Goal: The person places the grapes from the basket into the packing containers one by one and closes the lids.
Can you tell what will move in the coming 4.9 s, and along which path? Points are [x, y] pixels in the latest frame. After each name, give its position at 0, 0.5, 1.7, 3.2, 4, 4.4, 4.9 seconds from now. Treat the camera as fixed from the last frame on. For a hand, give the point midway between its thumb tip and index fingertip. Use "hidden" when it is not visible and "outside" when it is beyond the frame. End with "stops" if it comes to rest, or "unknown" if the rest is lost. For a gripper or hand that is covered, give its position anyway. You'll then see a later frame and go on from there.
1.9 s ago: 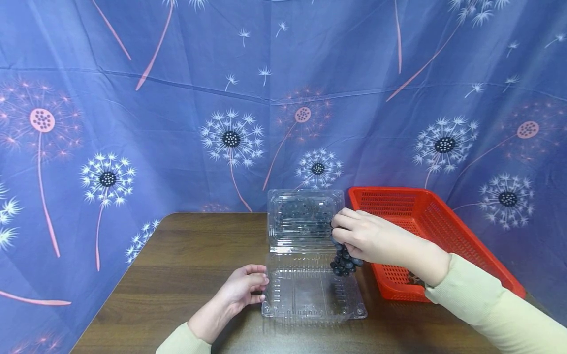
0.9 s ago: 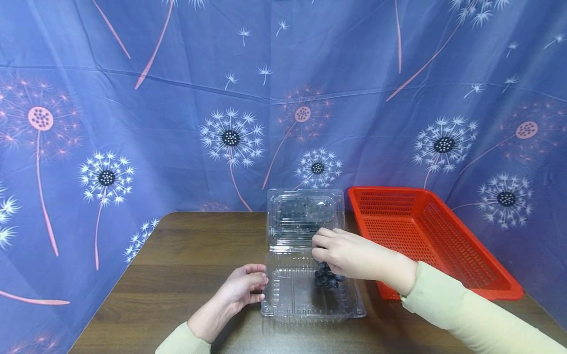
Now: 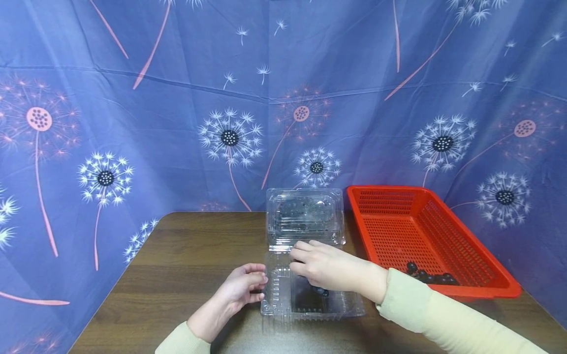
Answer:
bunch of blue-black grapes: [318, 285] [307, 288] [300, 291] stops
right hand: [308, 273] [296, 284] [290, 309] [283, 300] [294, 282] [304, 273] [319, 260]

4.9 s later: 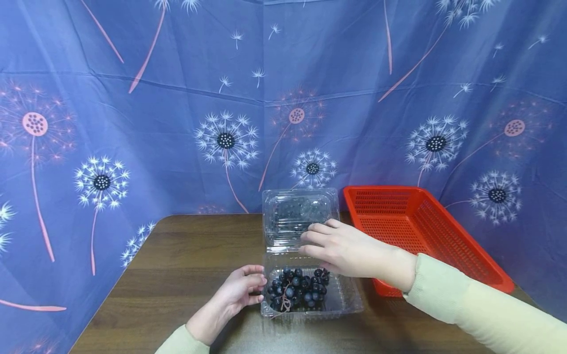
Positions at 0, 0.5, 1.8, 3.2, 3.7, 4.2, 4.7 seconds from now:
right hand: [315, 259] [328, 248] [368, 235] [408, 242] [415, 253] [416, 263] [416, 273]

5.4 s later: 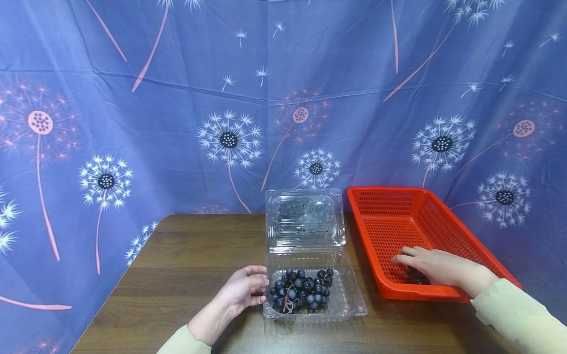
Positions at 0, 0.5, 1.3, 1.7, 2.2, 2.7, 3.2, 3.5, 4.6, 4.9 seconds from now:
smaller bunch of glossy black grapes: [420, 276] [418, 276] [417, 276] [420, 270] [426, 265] [426, 257] [423, 248] [419, 243] [410, 231] [406, 226]
right hand: [411, 277] [411, 277] [425, 275] [427, 269] [431, 262] [434, 253] [433, 242] [431, 236] [424, 222] [420, 215]

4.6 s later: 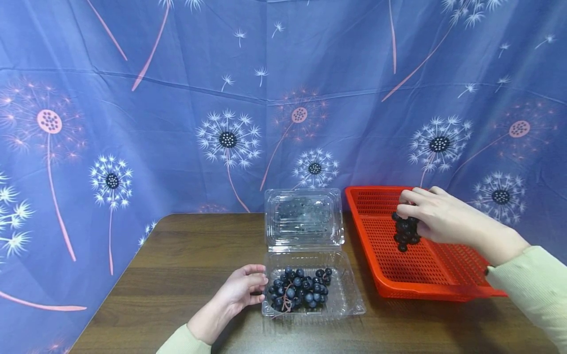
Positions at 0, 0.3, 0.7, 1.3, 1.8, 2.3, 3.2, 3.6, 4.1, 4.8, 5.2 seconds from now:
smaller bunch of glossy black grapes: [407, 229] [402, 224] [396, 217] [387, 216] [374, 226] [363, 237] [345, 255] [342, 258] [339, 266] [336, 274] [332, 278]
right hand: [421, 220] [417, 214] [413, 206] [403, 207] [392, 215] [379, 228] [360, 250] [355, 253] [352, 261] [345, 273] [338, 278]

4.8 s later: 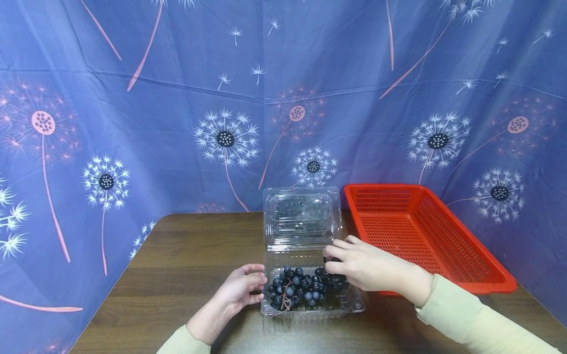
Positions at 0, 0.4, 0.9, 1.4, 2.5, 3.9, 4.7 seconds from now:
bunch of blue-black grapes: [298, 288] [298, 288] [298, 288] [298, 288] [298, 288] [286, 294] [285, 290]
smaller bunch of glossy black grapes: [336, 273] [332, 277] [329, 281] [324, 281] [318, 269] stops
right hand: [345, 272] [338, 278] [330, 283] [325, 286] [323, 258] [295, 298] [291, 300]

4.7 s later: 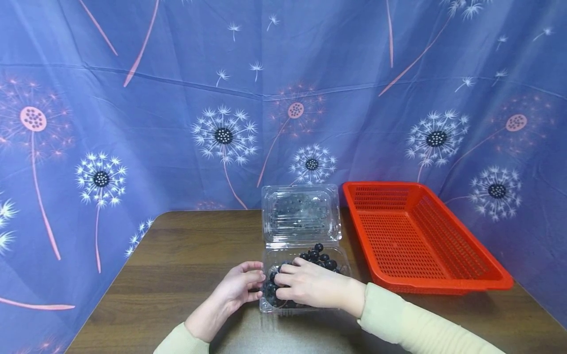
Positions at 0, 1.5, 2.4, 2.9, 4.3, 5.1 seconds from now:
clear plastic clamshell container: [304, 255] [304, 254] [296, 256] [291, 257] stops
left hand: [268, 274] [268, 274] [260, 275] [254, 276] stops
right hand: [290, 299] [297, 305] [319, 302] [330, 291] [312, 217] [313, 199]

